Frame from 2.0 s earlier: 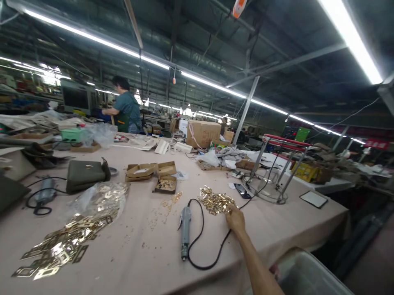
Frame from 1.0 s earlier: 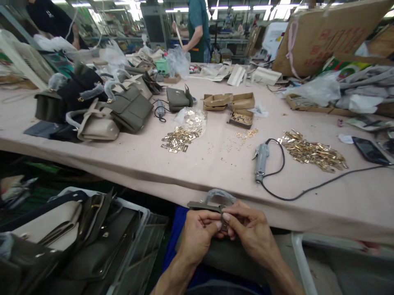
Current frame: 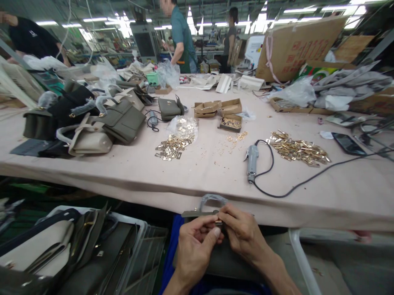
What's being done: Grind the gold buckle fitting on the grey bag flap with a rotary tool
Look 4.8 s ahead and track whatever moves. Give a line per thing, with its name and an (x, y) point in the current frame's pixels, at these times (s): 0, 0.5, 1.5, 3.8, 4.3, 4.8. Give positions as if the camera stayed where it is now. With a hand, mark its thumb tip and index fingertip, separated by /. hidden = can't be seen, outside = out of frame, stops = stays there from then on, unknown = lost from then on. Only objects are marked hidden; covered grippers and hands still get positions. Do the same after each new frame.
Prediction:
grey handbag: (220, 258) (217, 261) (217, 260) hidden hidden (207, 211)
gold slotted backing plate: hidden hidden hidden (174, 156) (172, 164) (169, 166)
left hand: (218, 224)/(220, 220) (214, 216)/(217, 226) (211, 211)/(214, 218) unknown
right hand: (224, 220)/(216, 224) (221, 218)/(220, 228) (218, 221)/(221, 226) (176, 158)/(178, 154) (173, 165)/(174, 161) (173, 164)/(172, 168)

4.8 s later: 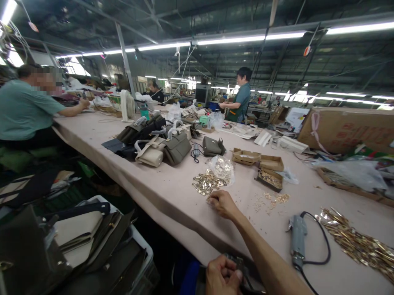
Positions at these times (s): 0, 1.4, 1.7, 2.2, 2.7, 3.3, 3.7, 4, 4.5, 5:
grey handbag: (241, 277) outside outside outside outside outside outside outside outside outside
gold slotted backing plate: (209, 201) (244, 259) (244, 261) (244, 266) (245, 269) (250, 267) (245, 269) (243, 270) (249, 266) (249, 268)
left hand: (242, 268)/(236, 271) (247, 267)/(249, 262) (248, 268)/(251, 262) (250, 274)/(252, 264) (245, 273)/(247, 263) (250, 279)/(253, 268) (247, 276)/(252, 269) (245, 274)/(250, 268) (248, 277)/(257, 276) (246, 277)/(257, 289)
right hand: (213, 200)/(211, 204) (249, 256)/(247, 269) (248, 257)/(246, 269) (247, 258)/(243, 256) (249, 257)/(243, 257) (254, 270)/(247, 270) (248, 267)/(244, 268) (250, 266)/(237, 255) (255, 265)/(245, 255) (254, 266)/(242, 256)

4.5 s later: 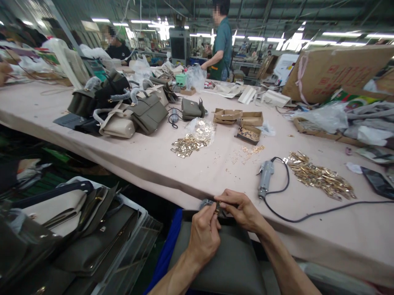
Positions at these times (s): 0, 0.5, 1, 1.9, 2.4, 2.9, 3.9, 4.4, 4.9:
grey handbag: (225, 258) (225, 256) (223, 259) (221, 265) (228, 240) (227, 236) (227, 229) stops
grey corded rotary tool: (265, 178) (265, 178) (265, 178) (265, 178) (265, 178) (277, 176) hidden hidden hidden
left hand: (217, 214)/(224, 212) (215, 214)/(223, 220) (216, 215)/(224, 216) (219, 213)/(220, 213) (219, 209)/(217, 215) (216, 207)/(215, 215) stops
right hand: (222, 205)/(215, 200) (222, 205)/(213, 201) (222, 206)/(215, 209) (227, 209)/(214, 210) (252, 181)/(250, 179) (269, 171)/(275, 173) unknown

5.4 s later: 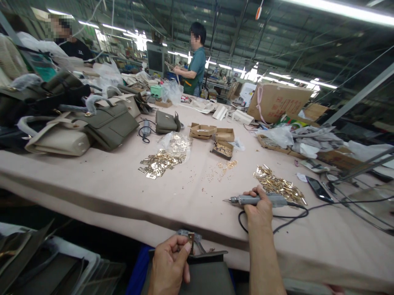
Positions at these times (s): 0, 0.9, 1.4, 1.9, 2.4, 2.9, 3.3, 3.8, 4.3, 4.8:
grey handbag: (204, 275) (204, 280) outside outside outside outside outside outside outside outside
grey corded rotary tool: (259, 200) (257, 203) (233, 218) (236, 219) (243, 220) (240, 222) (241, 221) (246, 222) (249, 223) (245, 219)
left hand: (192, 241)/(191, 249) (192, 240)/(191, 250) (190, 242)/(191, 253) (191, 245)/(195, 244) (195, 249)/(196, 237) (195, 244)/(200, 246) (193, 248)/(194, 233) (192, 240)/(194, 232) (201, 240)/(197, 244) (200, 235)/(198, 236)
right hand: (256, 185)/(260, 191) (258, 187)/(262, 193) (229, 204)/(233, 208) (235, 206)/(239, 209) (243, 207)/(246, 212) (238, 209)/(241, 212) (240, 208)/(243, 211) (245, 209)/(248, 212) (247, 210)/(250, 213) (245, 206)/(247, 209)

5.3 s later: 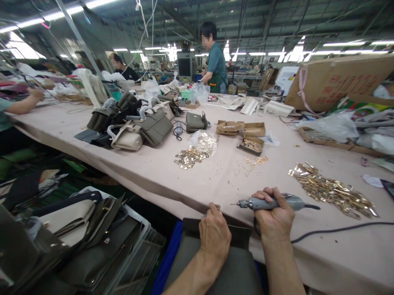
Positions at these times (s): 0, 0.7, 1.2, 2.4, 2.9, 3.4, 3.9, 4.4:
grey handbag: (231, 264) (233, 255) (229, 255) (233, 253) stops
grey corded rotary tool: (272, 203) (280, 202) (283, 202) (277, 197) (262, 189) (257, 186) (255, 186) (253, 187)
left hand: (217, 215)/(214, 205) (219, 206)/(218, 213) (218, 208)/(218, 209) (218, 208)/(220, 212) stops
right hand: (272, 190)/(277, 194) (281, 192)/(283, 195) (285, 193)/(286, 197) (277, 189)/(278, 193) (259, 180)/(259, 183) (253, 178)/(254, 180) (249, 180)/(251, 180) (247, 181)/(248, 182)

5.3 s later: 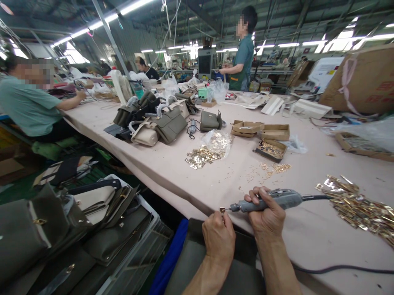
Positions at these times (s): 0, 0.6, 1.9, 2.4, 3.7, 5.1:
grey handbag: (236, 266) (233, 266) (233, 265) (234, 267) (234, 267) (230, 272)
grey corded rotary tool: (268, 202) (268, 201) hidden (277, 204) (278, 206) (264, 202)

